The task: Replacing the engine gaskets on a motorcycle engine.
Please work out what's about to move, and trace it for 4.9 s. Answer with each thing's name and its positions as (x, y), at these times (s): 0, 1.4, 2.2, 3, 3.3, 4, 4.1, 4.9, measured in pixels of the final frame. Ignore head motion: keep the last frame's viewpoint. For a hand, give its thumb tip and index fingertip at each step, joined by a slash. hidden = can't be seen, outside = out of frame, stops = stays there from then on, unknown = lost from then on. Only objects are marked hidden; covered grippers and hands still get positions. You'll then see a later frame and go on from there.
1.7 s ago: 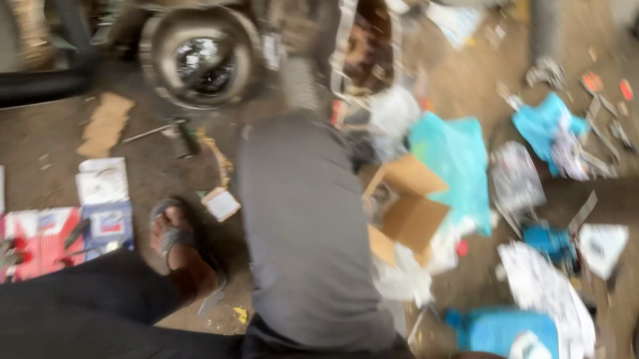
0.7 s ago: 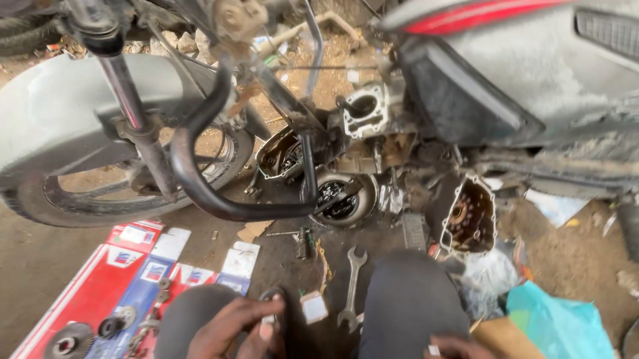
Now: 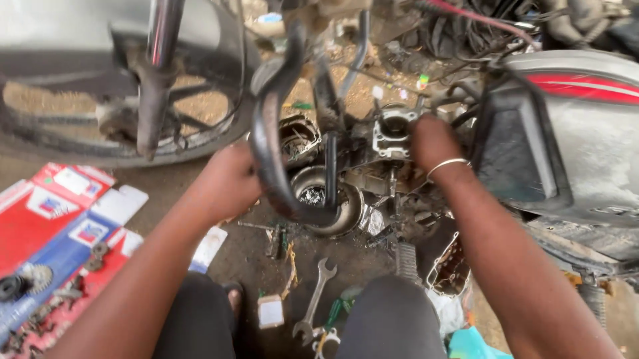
left hand: (278, 175)/(281, 163) (335, 141)/(340, 133) (351, 131)/(353, 129) (359, 121)/(372, 121) (350, 130)/(372, 118) (352, 133)/(373, 115) (352, 133)/(372, 117) (360, 131)/(362, 127)
right hand: (414, 138)/(412, 134) (411, 141)/(406, 134) (371, 154)/(396, 125) (303, 252)/(308, 220) (309, 244)/(313, 218) (316, 237)/(317, 214) (316, 235)/(316, 214) (323, 238)/(325, 223)

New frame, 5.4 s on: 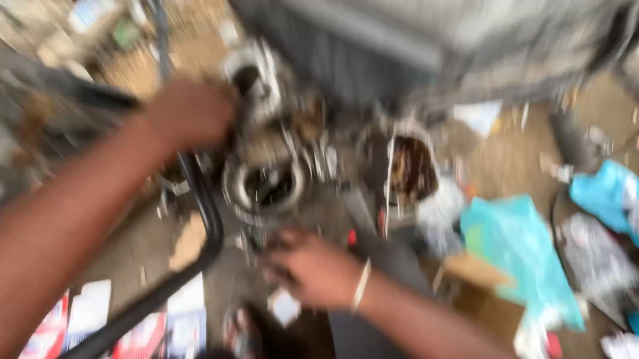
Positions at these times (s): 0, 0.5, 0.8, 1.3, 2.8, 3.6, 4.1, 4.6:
large steel open-ended wrench: (286, 283) (286, 283) (286, 283) (318, 262) (393, 302) (308, 136) (289, 125) (301, 104)
left hand: (219, 116)/(222, 104) (226, 128)/(227, 113) (234, 146)/(240, 105) (233, 159)/(241, 112) (258, 168)/(235, 88) (257, 170)/(256, 161) (255, 169)/(249, 168) (254, 166)/(246, 163)
right hand: (271, 276)/(263, 259) (274, 289)/(265, 273) (303, 259)/(297, 250) (283, 274)/(281, 264) outside/(421, 334) (330, 157)/(299, 117) (316, 146)/(279, 111) (328, 133)/(295, 93)

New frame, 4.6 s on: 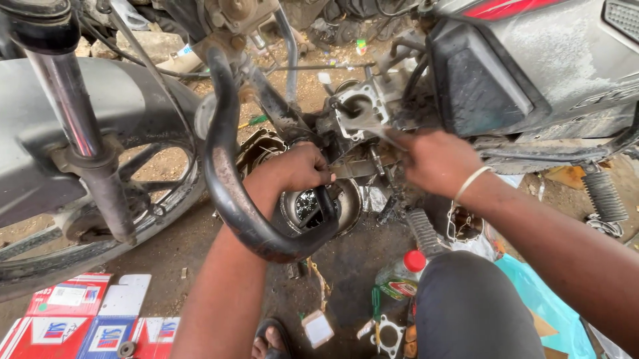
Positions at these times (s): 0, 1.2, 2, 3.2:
large steel open-ended wrench: (389, 137) (373, 112) (361, 134) (360, 128)
left hand: (333, 181)/(324, 179) (331, 183)/(322, 179) (329, 184)/(317, 178) (321, 187)/(308, 187)
right hand: (406, 159)/(385, 129) (390, 140)/(377, 113) (378, 159)/(363, 129) (380, 148)/(363, 123)

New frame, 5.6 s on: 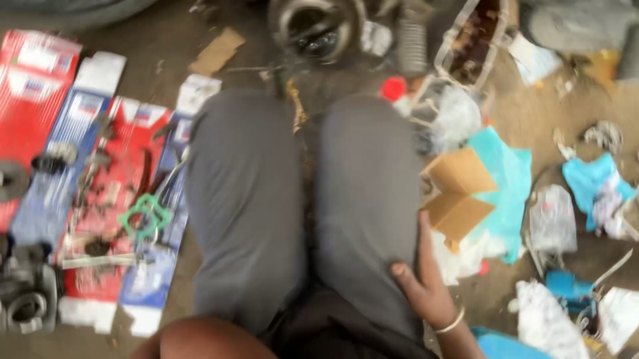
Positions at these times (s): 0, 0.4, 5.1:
right hand: (393, 265)/(422, 218) (410, 230)/(427, 195) (455, 166)/(461, 146)

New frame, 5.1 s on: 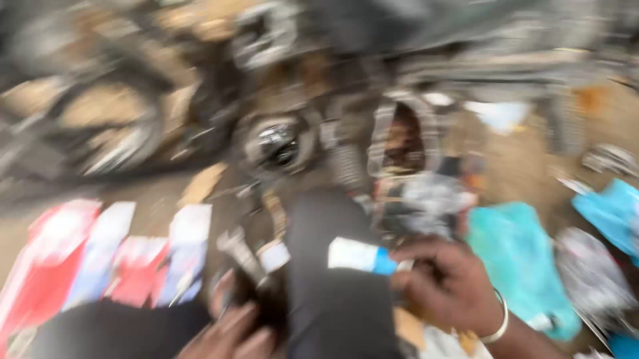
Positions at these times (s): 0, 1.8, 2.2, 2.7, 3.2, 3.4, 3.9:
white and blue sealant tube: (363, 257) outside outside outside outside outside outside
left hand: (285, 337)/(265, 307) outside outside outside outside outside outside
right hand: (402, 282)/(401, 262) outside unknown

